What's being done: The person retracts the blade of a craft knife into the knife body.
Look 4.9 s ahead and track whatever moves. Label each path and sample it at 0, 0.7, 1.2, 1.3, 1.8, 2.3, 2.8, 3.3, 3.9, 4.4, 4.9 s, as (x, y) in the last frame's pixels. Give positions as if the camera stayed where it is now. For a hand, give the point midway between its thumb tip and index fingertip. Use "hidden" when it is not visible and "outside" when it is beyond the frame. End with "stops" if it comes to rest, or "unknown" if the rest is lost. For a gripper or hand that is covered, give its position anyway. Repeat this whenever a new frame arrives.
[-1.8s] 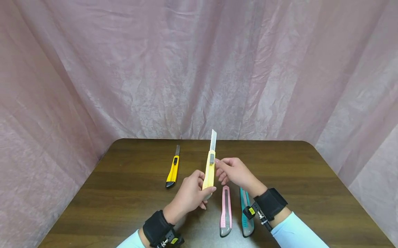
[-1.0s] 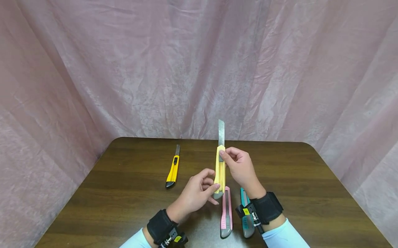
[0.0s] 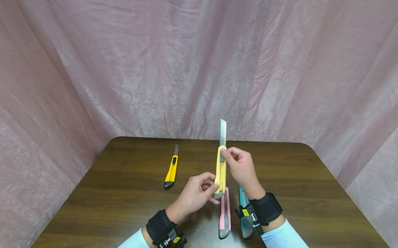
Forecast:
right hand: (220, 153) (220, 154) (218, 155) (219, 155) (219, 157) (219, 158) (218, 159) (218, 159) (219, 161) (217, 160) (216, 161)

